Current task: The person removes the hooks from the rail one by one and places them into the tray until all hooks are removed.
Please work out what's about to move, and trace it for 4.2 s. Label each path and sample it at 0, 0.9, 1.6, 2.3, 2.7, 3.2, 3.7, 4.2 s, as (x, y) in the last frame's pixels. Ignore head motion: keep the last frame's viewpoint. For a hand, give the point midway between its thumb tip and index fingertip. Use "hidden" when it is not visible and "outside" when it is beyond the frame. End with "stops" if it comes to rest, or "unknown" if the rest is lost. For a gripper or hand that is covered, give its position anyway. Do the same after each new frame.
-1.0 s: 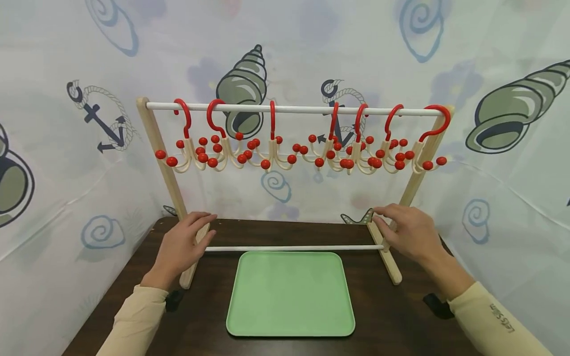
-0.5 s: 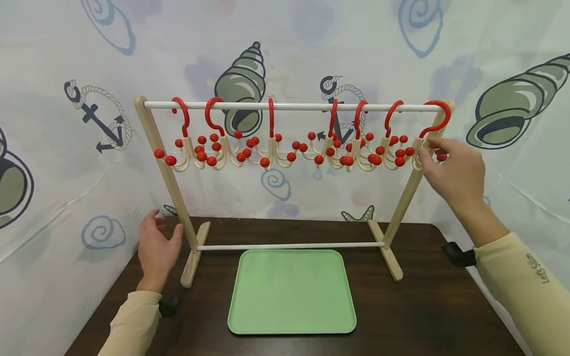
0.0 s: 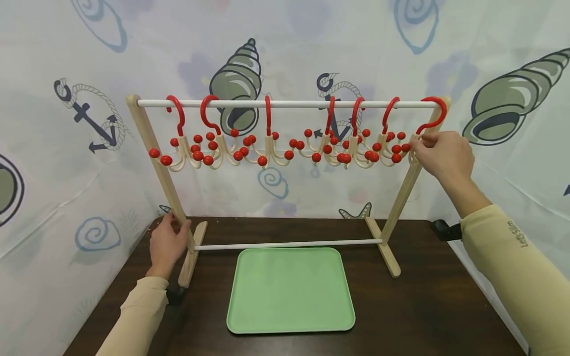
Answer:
red and cream multi-prong hook: (417, 140) (420, 130) (426, 125) (407, 125) (425, 129) (439, 180) (355, 256) (328, 258)
right hand: (410, 137) (413, 125) (419, 118) (399, 121) (418, 124) (431, 180) (348, 255) (320, 256)

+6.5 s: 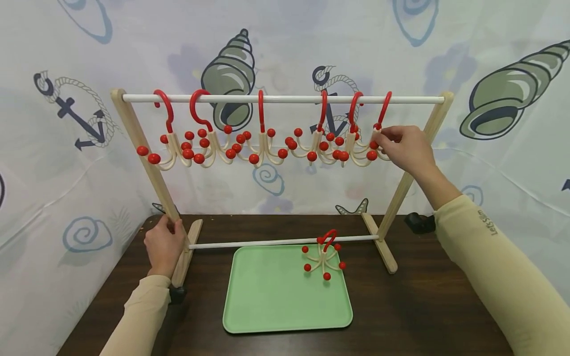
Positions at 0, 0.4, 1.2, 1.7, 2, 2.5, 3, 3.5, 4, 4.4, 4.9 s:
red and cream multi-prong hook: (377, 136) (379, 136) (406, 124) (418, 142) (413, 177) (367, 260) (344, 284) (330, 288) stops
right hand: (368, 134) (370, 131) (398, 120) (410, 139) (403, 177) (358, 258) (338, 279) (324, 283) (321, 281) (332, 283) (371, 223)

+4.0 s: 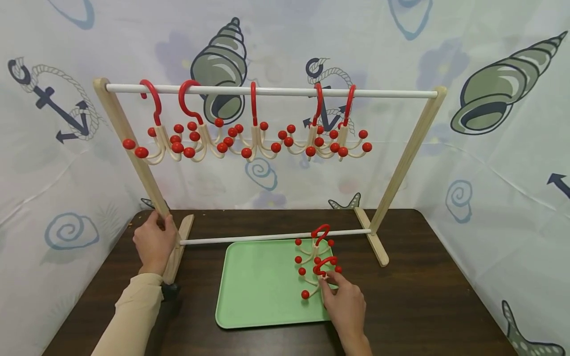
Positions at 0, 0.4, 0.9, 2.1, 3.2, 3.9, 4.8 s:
red and cream multi-prong hook: (344, 132) (344, 132) (344, 132) (344, 132) (363, 119) (367, 177) (285, 237)
right hand: (315, 276) (325, 277) (365, 218) (335, 137) (356, 122) (357, 175) (276, 235)

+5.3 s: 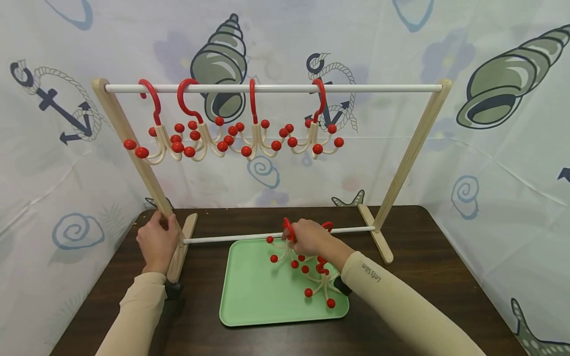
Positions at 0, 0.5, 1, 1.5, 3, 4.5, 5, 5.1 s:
red and cream multi-prong hook: (314, 128) (314, 128) (314, 128) (314, 128) (314, 128) (352, 125) (319, 232) (306, 254)
right hand: (279, 242) (275, 247) (278, 250) (285, 242) (308, 127) (339, 128) (309, 231) (296, 256)

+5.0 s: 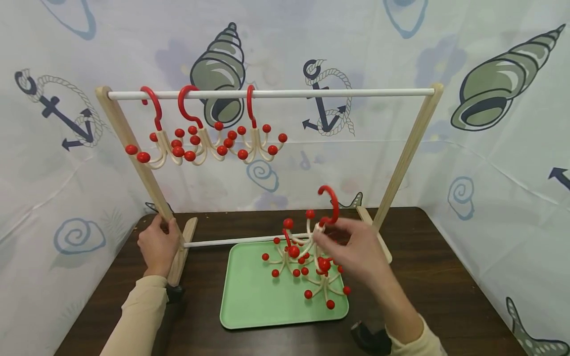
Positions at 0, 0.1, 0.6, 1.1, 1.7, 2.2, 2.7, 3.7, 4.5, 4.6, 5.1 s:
red and cream multi-prong hook: (317, 232) (305, 255) (288, 299) (294, 295) (298, 289) (299, 290) (291, 293) stops
red and cream multi-prong hook: (256, 134) (256, 134) (256, 134) (256, 134) (256, 134) (256, 134) (256, 134) (256, 134) (262, 132) (263, 130) (285, 123)
right hand: (308, 232) (295, 257) (275, 298) (283, 289) (288, 284) (292, 283) (296, 278) (251, 129) (252, 135) (254, 133) (275, 128)

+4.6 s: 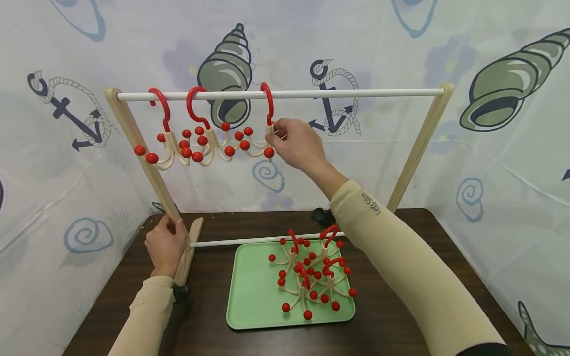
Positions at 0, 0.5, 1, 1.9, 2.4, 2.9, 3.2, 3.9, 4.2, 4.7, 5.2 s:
red and cream multi-prong hook: (270, 131) (292, 124) (278, 192) (255, 246) (258, 254) stops
red and cream multi-prong hook: (210, 135) (210, 135) (210, 135) (210, 135) (210, 135) (210, 135) (210, 135) (210, 135) (210, 135) (219, 136) (239, 126)
right hand: (261, 134) (282, 129) (269, 194) (248, 244) (252, 249) (259, 251) (260, 238) (216, 138) (205, 132) (211, 136) (228, 121)

